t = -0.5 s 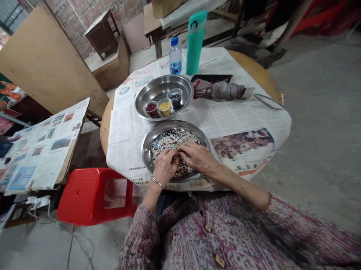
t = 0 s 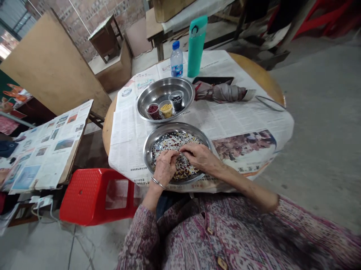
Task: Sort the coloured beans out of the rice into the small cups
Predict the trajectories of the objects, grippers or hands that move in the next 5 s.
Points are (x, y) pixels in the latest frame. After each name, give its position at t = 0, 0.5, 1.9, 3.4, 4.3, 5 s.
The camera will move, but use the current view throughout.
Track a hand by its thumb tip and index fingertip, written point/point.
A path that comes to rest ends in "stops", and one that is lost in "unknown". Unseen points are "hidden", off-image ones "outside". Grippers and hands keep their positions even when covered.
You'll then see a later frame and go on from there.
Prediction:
pinch of red beans: (180, 152) hidden (185, 150) (194, 148) stops
left hand: (175, 156)/(179, 156) (165, 155)/(173, 154) (175, 157)/(170, 145) (175, 148)/(179, 146) (181, 139)/(180, 138) (177, 167)/(182, 163)
right hand: (183, 152)/(178, 154) (177, 173)/(173, 172) (190, 152)/(183, 152) (198, 150)/(194, 150) stops

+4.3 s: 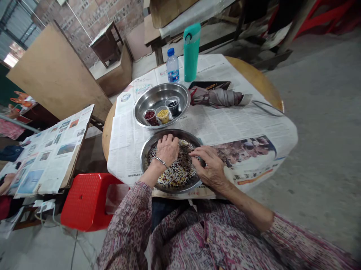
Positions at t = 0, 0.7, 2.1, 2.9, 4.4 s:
left hand: (178, 145)/(177, 144) (174, 173)/(179, 170) (171, 171)/(172, 173) (160, 179)/(166, 171) (163, 170)/(167, 170)

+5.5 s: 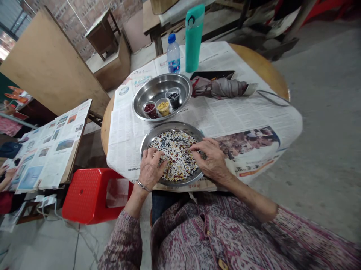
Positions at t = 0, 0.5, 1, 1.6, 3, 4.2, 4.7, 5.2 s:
left hand: (167, 161)/(165, 156) (162, 164)/(167, 160) (174, 168)/(171, 160) (175, 168)/(178, 161) (177, 161)/(179, 158) (177, 161)/(180, 159) (177, 162)/(180, 159) (173, 159)/(180, 158)

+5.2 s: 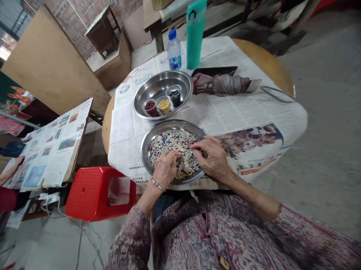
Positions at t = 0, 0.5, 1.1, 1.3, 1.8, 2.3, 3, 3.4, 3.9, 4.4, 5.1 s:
pinch of red beans: (192, 148) (192, 148) (193, 147) (191, 147) (192, 147) (184, 151) hidden hidden hidden (186, 149) (188, 145)
left hand: (174, 158)/(181, 156) (187, 161)/(191, 159) (187, 172)/(178, 146) (197, 172)/(191, 146) (178, 160)/(168, 140) (160, 167)/(165, 167) (158, 168)/(163, 172) (158, 167)/(163, 171) (159, 166)/(163, 172) (186, 172)/(185, 170) (185, 157)/(187, 146)
right hand: (195, 149)/(190, 150) (195, 148)/(191, 150) (195, 149)/(191, 150) (195, 148)/(190, 150) (194, 149)/(190, 150) (185, 152)/(182, 154) (163, 162)/(154, 152) (168, 148)/(165, 136) (175, 150)/(170, 142) (191, 150)/(184, 148) (193, 149)/(185, 145)

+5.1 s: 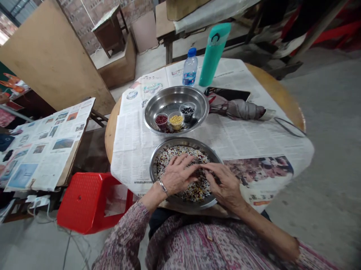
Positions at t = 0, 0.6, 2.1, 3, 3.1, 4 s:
pinch of red beans: (202, 167) (202, 169) (183, 145) (160, 121) (159, 120) hidden
left hand: (197, 178)/(199, 166) (187, 177)/(175, 154) (177, 194)/(180, 192) (179, 196)/(178, 193) (179, 195)/(178, 193) (178, 194)/(176, 195)
right hand: (207, 172)/(200, 167) (207, 173)/(200, 169) (185, 148)/(182, 148) (161, 120)/(160, 122) (160, 120)/(160, 122) (180, 180)/(180, 182)

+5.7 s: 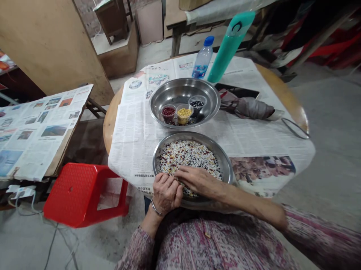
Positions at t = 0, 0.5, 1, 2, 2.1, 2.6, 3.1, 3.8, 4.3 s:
right hand: (181, 178)/(177, 179) (175, 156)/(172, 154) (185, 170)/(184, 172) (184, 159)/(180, 161) (182, 158)/(177, 160) (181, 159)/(177, 160) (180, 157)/(180, 163) (185, 152)/(179, 153) (178, 158)/(173, 158)

